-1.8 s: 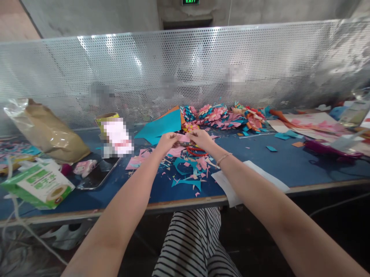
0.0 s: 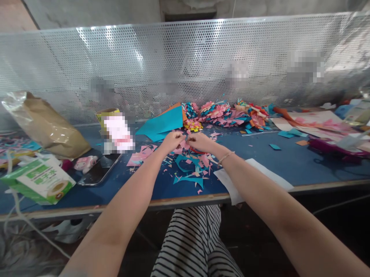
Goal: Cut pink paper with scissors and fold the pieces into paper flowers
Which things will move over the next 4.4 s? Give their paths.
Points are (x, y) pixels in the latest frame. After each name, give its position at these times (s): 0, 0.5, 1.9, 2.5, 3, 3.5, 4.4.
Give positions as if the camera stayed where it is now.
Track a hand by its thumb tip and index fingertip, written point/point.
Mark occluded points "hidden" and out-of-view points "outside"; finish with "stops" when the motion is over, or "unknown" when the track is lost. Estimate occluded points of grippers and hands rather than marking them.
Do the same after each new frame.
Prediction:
left hand: (186, 137)/(182, 142) (187, 141)/(185, 146) (184, 137)/(183, 136) (184, 139)/(183, 137) (184, 143)/(186, 142) (183, 148)/(188, 147) (189, 135)/(184, 140)
right hand: (189, 143)/(189, 146) (191, 146)/(189, 148) (187, 141)/(189, 136) (187, 141)/(188, 136) (187, 143)/(186, 138) (188, 148)/(185, 144) (185, 139)/(187, 138)

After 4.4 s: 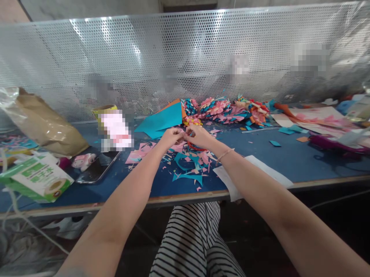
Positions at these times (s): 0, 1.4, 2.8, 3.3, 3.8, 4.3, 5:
left hand: (188, 132)/(183, 137) (189, 132)/(183, 138) (188, 139)/(184, 143) (189, 135)/(182, 142) (185, 138)/(181, 136) (183, 138)/(182, 134) (185, 133)/(182, 130)
right hand: (184, 136)/(186, 135) (186, 138)/(185, 139) (189, 143)/(188, 144) (187, 139)/(186, 142) (195, 136)/(193, 137) (191, 137)/(188, 136) (195, 131)/(188, 129)

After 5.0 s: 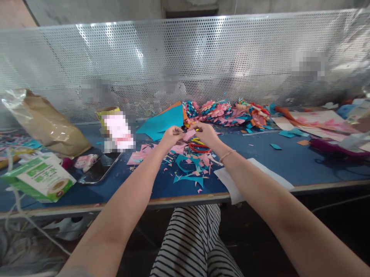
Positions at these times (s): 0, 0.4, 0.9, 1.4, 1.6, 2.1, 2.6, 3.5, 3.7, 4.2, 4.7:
right hand: (196, 133)/(189, 132) (194, 132)/(188, 131) (191, 132)/(188, 131) (192, 134)/(187, 131) (192, 132)/(187, 127) (191, 130)/(187, 129) (191, 131)/(187, 131) (191, 131)/(188, 130) (192, 130)/(188, 130) (189, 128)/(189, 129) (187, 130)/(191, 130)

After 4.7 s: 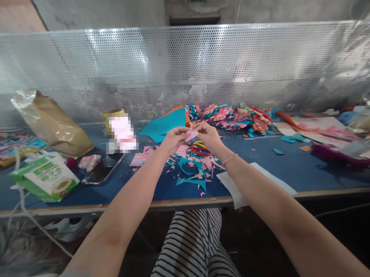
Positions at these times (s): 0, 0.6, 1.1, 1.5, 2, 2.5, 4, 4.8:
small pink paper piece: (191, 135) (189, 140) (190, 133) (191, 135) (191, 136) (191, 138) (189, 140) (188, 142)
left hand: (191, 135)/(189, 130) (196, 147)/(193, 139) (194, 137)/(192, 131) (191, 133)/(189, 131) (191, 133)/(190, 133) (191, 134)/(189, 135) (190, 137)/(189, 138) (189, 138)/(188, 140)
right hand: (191, 133)/(195, 133) (188, 140)/(190, 140) (194, 131)/(194, 132) (192, 133)/(193, 132) (192, 133)/(193, 131) (192, 134)/(194, 132) (193, 141)/(191, 136) (193, 143)/(190, 141)

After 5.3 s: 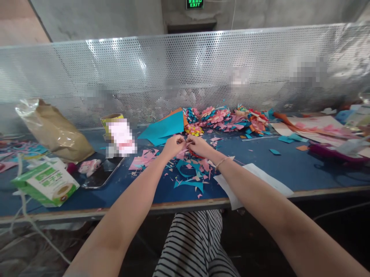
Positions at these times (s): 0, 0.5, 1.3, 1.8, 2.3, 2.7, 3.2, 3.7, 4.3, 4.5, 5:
right hand: (190, 145)/(186, 145) (191, 145)/(187, 144) (191, 146)/(187, 144) (191, 151)/(187, 149) (190, 151)/(187, 149) (190, 151)/(187, 150) (190, 152)/(188, 150) (187, 152)/(188, 152) (183, 147)/(186, 148) (184, 147)/(186, 148) (186, 149)/(187, 149)

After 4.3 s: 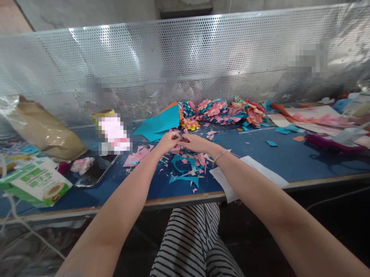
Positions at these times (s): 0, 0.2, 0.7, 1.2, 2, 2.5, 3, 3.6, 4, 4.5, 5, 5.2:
left hand: (183, 138)/(180, 141) (183, 138)/(180, 141) (184, 139)/(180, 142) (183, 142)/(180, 145) (185, 144)/(181, 145) (186, 144)/(181, 145) (186, 144)/(181, 145) (186, 143)/(181, 143) (183, 143)/(182, 143) (183, 145)/(182, 145) stops
right hand: (178, 143)/(181, 144) (179, 142)/(181, 144) (181, 145)/(182, 144) (184, 148)/(183, 146) (184, 148)/(183, 147) (184, 148)/(183, 148) (184, 149)/(183, 148) (185, 146)/(184, 146) (185, 145)/(183, 145) (186, 147)/(186, 148) stops

